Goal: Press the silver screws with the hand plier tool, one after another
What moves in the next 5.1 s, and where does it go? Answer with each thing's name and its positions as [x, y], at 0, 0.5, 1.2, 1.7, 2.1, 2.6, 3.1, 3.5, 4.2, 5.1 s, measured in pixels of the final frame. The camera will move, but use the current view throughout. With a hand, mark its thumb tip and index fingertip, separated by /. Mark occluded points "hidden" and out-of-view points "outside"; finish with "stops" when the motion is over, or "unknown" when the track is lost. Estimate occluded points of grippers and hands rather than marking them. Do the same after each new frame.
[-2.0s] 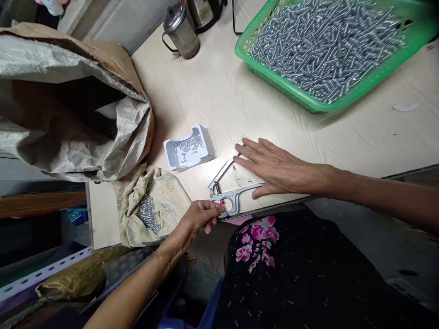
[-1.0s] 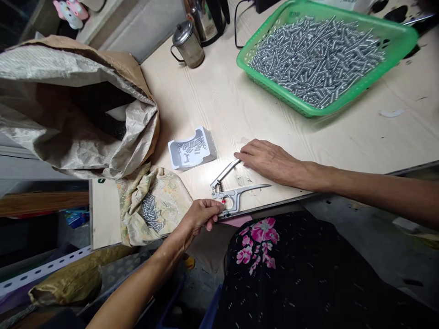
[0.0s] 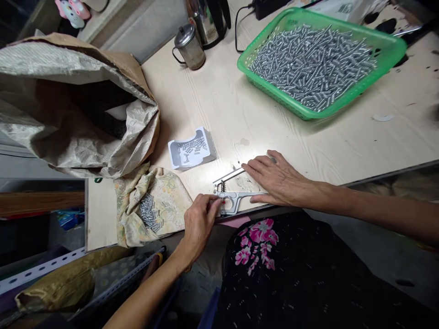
silver hand plier tool: [235, 192] [241, 183] [246, 176] [235, 180] [226, 184] [229, 185] stops
small silver screw: hidden hidden hidden hidden hidden hidden hidden hidden [173, 207] [203, 202]
left hand: [221, 199]/[218, 199] [243, 192]/[242, 167] [246, 175]/[243, 179] [236, 185]/[231, 165] [219, 193]/[211, 202] [201, 192]/[202, 197] [148, 200]/[153, 203] [162, 205]/[163, 207] [172, 206]/[173, 204] [207, 200]/[210, 198]
right hand: [249, 196]/[242, 170] [254, 189]/[250, 172] [250, 170]/[255, 177] [248, 184]/[244, 160] [241, 191]/[242, 187] [247, 183]/[249, 188] [246, 186]/[249, 188] [245, 185]/[249, 187] [245, 184]/[249, 188] [251, 181]/[249, 186]

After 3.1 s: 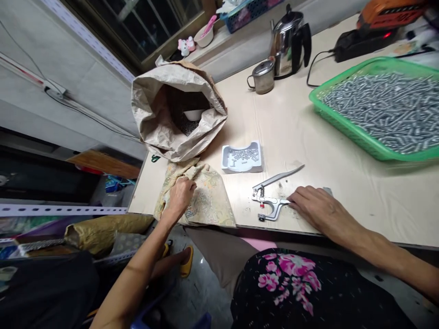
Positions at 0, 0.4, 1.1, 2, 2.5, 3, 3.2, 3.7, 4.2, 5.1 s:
silver hand plier tool: [273, 199] [273, 199] [273, 199] [275, 197] [277, 197] [278, 197] [277, 201] [276, 201] [275, 202] [293, 204]
small silver screw: hidden hidden [213, 198] [243, 204] [263, 207] [263, 209] [265, 214] [265, 215] hidden hidden
left hand: [194, 186]/[195, 189] [201, 195]/[200, 197] [213, 197]/[213, 196] [247, 203]/[248, 203] [267, 207]/[259, 209] [270, 208]/[259, 212] [275, 215]/[261, 218] [273, 216]/[261, 219] [268, 207]/[263, 204] [295, 207]/[289, 205]
right hand: [292, 203]/[293, 207] [291, 202]/[294, 206] [292, 201]/[294, 206] [299, 200]/[295, 205] [302, 198]/[295, 208] [302, 197]/[298, 207] [301, 201]/[296, 209] [295, 211]/[286, 174] [294, 205]/[294, 191] [308, 206]/[303, 212]

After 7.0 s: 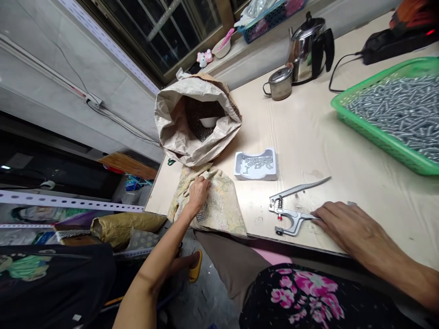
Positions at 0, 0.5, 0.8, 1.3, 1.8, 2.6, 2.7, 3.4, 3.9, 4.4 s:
silver hand plier tool: [292, 212] [292, 210] [294, 210] [298, 210] [298, 210] [298, 211] [298, 211] [298, 213] [297, 212] [302, 212]
small silver screw: hidden [227, 186] [243, 196] [277, 217] [278, 218] [280, 221] [280, 221] [280, 225] [285, 226] [286, 227]
left hand: [208, 184]/[210, 185] [227, 185]/[227, 185] [267, 211]/[268, 211] [277, 216]/[274, 220] [279, 218]/[276, 221] [283, 222]/[276, 226] [283, 223]/[275, 227] [282, 226]/[276, 229] [296, 226]/[282, 231] [298, 230]/[282, 232]
right hand: [315, 221]/[318, 223] [317, 216]/[320, 223] [323, 213]/[321, 221] [330, 214]/[325, 224] [331, 215]/[323, 224] [331, 218]/[321, 224] [331, 219]/[321, 224] [330, 221]/[318, 225] [326, 219]/[318, 224] [331, 201]/[319, 198]

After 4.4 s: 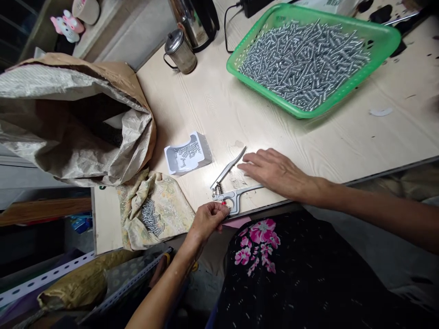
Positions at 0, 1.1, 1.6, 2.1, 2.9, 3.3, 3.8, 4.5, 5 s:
silver hand plier tool: [233, 190] [233, 192] [232, 192] [232, 195] [232, 194] [232, 193] [245, 182] [228, 174] [225, 185]
left hand: [234, 209]/[227, 213] [211, 210]/[216, 204] [220, 205]/[218, 207] [226, 206]/[222, 213] [228, 205]/[224, 213] [225, 206]/[222, 211] [250, 189]/[249, 171] [249, 193]/[245, 174] [269, 210]/[259, 189]
right hand: [249, 172]/[242, 171] [241, 158]/[240, 164] [242, 158]/[239, 163] [243, 158]/[239, 164] [251, 195]/[239, 162] [253, 189]/[247, 170] [257, 186]/[252, 174] [249, 180]/[245, 161] [227, 172]/[226, 174]

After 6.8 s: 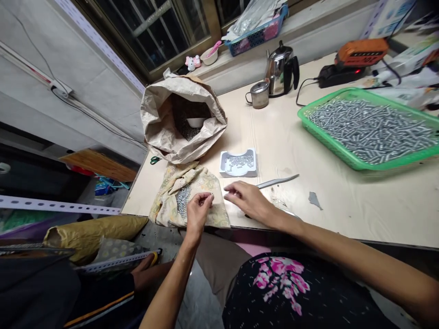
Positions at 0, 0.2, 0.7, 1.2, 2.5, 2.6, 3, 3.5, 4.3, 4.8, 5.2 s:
silver hand plier tool: [269, 194] [269, 194] [269, 194] [263, 202] [264, 201] [265, 201] [265, 202] [275, 202] [280, 199] [262, 192] [261, 193]
small silver screw: [212, 196] [211, 200] [197, 197] [246, 206] [254, 211] [255, 211] [255, 213] hidden hidden hidden hidden
left hand: [212, 196]/[210, 196] [215, 199]/[213, 199] [202, 201]/[199, 199] [248, 205]/[245, 206] [260, 211]/[253, 214] [260, 211]/[253, 214] [259, 212]/[253, 216] [283, 210]/[287, 188] [288, 203]/[283, 193] [304, 244]/[291, 223] [209, 207]/[213, 202]
right hand: [227, 196]/[227, 194] [210, 196]/[213, 198] [199, 194]/[197, 195] [278, 209]/[277, 206] [281, 210]/[277, 186] [284, 212]/[276, 178] [284, 208]/[276, 185] [288, 210]/[278, 182] [294, 199]/[289, 191] [259, 213]/[260, 215] [250, 214]/[254, 216]

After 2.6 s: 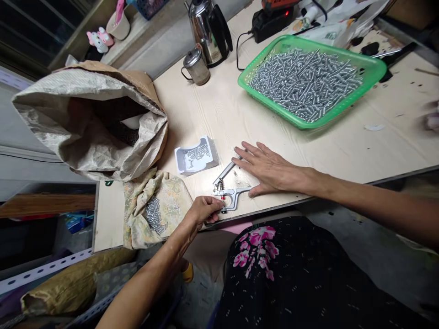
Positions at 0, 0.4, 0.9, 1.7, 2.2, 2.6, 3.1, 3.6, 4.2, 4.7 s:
silver hand plier tool: [232, 189] [232, 190] [241, 187] [244, 182] [226, 182] [226, 184] [220, 203] [229, 194] stops
left hand: [228, 203]/[224, 207] [228, 204]/[223, 209] [248, 194]/[246, 172] [251, 186]/[244, 176] [271, 221]/[258, 204] [178, 219]/[181, 211] [177, 211]/[181, 210] [221, 206]/[219, 209] [227, 205]/[222, 210] [228, 205]/[222, 213]
right hand: [249, 196]/[233, 164] [248, 192]/[235, 172] [252, 194]/[235, 169] [254, 181]/[249, 174] [225, 208]/[228, 209] [220, 209]/[224, 209] [202, 179]/[197, 173] [250, 191]/[253, 197] [252, 193]/[253, 199] [246, 196]/[236, 172]

